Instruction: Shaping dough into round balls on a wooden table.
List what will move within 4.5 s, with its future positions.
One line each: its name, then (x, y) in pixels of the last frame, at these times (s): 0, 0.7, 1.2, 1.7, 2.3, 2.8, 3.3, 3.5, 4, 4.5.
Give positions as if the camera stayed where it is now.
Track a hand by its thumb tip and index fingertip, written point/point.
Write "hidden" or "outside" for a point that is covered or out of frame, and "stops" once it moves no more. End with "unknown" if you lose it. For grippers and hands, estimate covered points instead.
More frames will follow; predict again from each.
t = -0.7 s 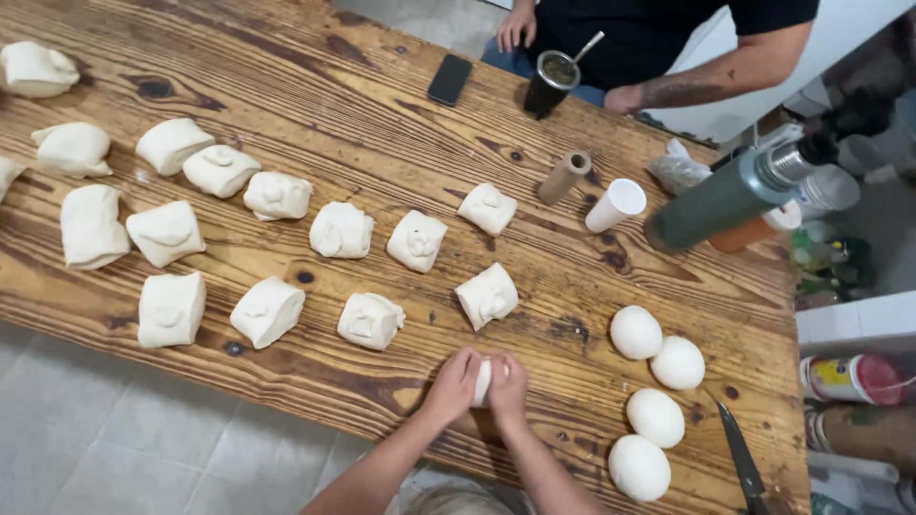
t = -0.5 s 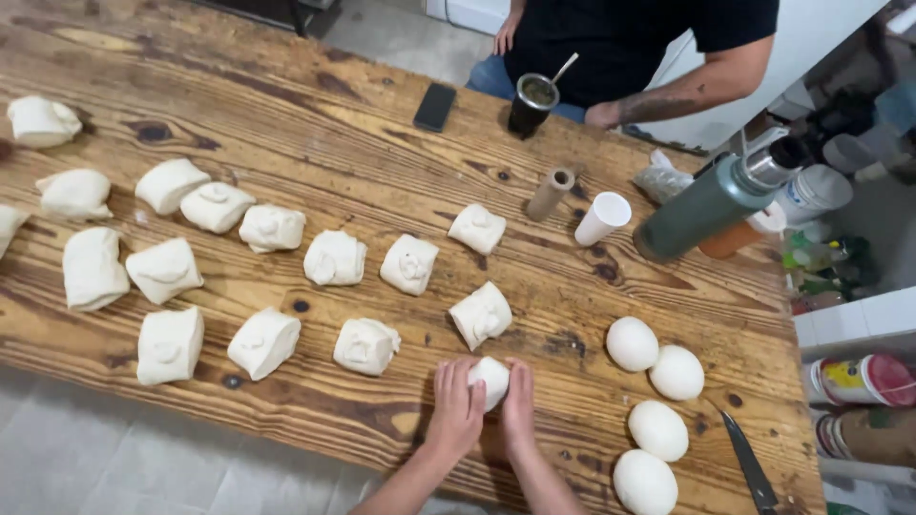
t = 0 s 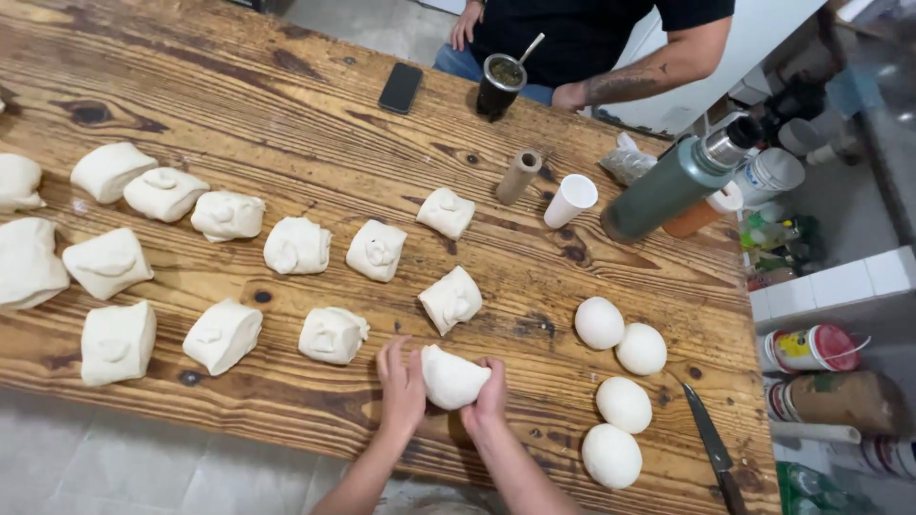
white dough ball: (452, 378) (462, 372) (459, 369) (447, 376) (443, 371) (444, 363) (453, 396) (448, 374) (465, 370) (464, 367)
left hand: (412, 351)/(412, 338) (439, 356)/(450, 351) (436, 354)/(448, 344) (420, 354)/(434, 355) (432, 355)/(435, 352) (413, 356)/(407, 339) (447, 379)/(448, 384) (436, 368)/(445, 365) (427, 360)/(443, 349) (451, 346)/(460, 343)
right hand: (482, 360)/(484, 371) (487, 340)/(472, 348) (485, 352)/(474, 346) (466, 357)/(456, 345) (466, 348)/(453, 357) (473, 339)/(462, 355) (460, 364)/(451, 380) (471, 360)/(449, 355) (499, 353)/(480, 350) (489, 360)/(474, 349)

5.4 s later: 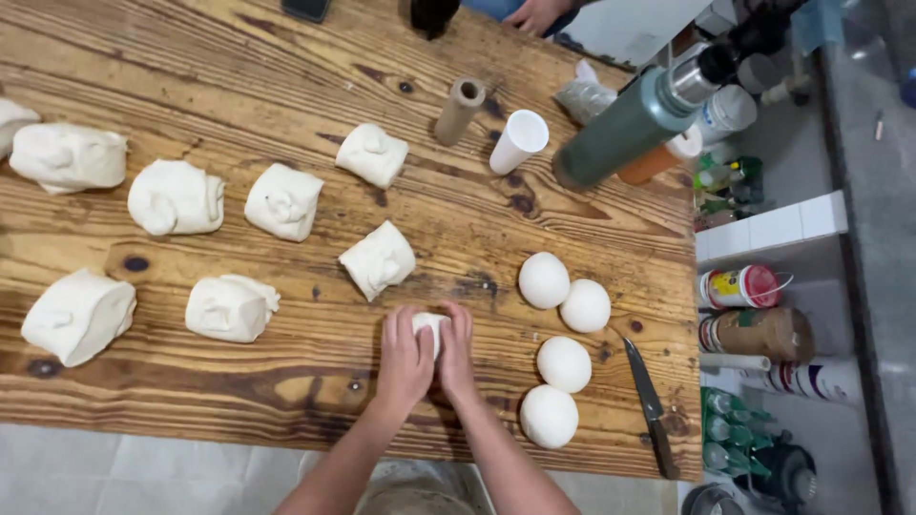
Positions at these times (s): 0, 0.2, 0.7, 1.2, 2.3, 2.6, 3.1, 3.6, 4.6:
white dough ball: (428, 333) (433, 356) (443, 358) (442, 346) (457, 374) (459, 335) (456, 308) (445, 317) (433, 330)
left hand: (427, 328)/(422, 306) (433, 348)/(433, 351) (432, 343)/(433, 352) (436, 339)/(438, 344) (455, 350)/(455, 356) (459, 323)/(456, 290) (451, 302)/(456, 278) (435, 325)/(441, 298) (400, 304)/(423, 286)
right hand: (447, 321)/(442, 303) (445, 344)/(433, 348) (461, 347)/(445, 341) (462, 335)/(445, 341) (483, 353)/(462, 363) (490, 312)/(481, 298) (448, 300)/(454, 280) (445, 325)/(449, 299) (480, 317)/(474, 289)

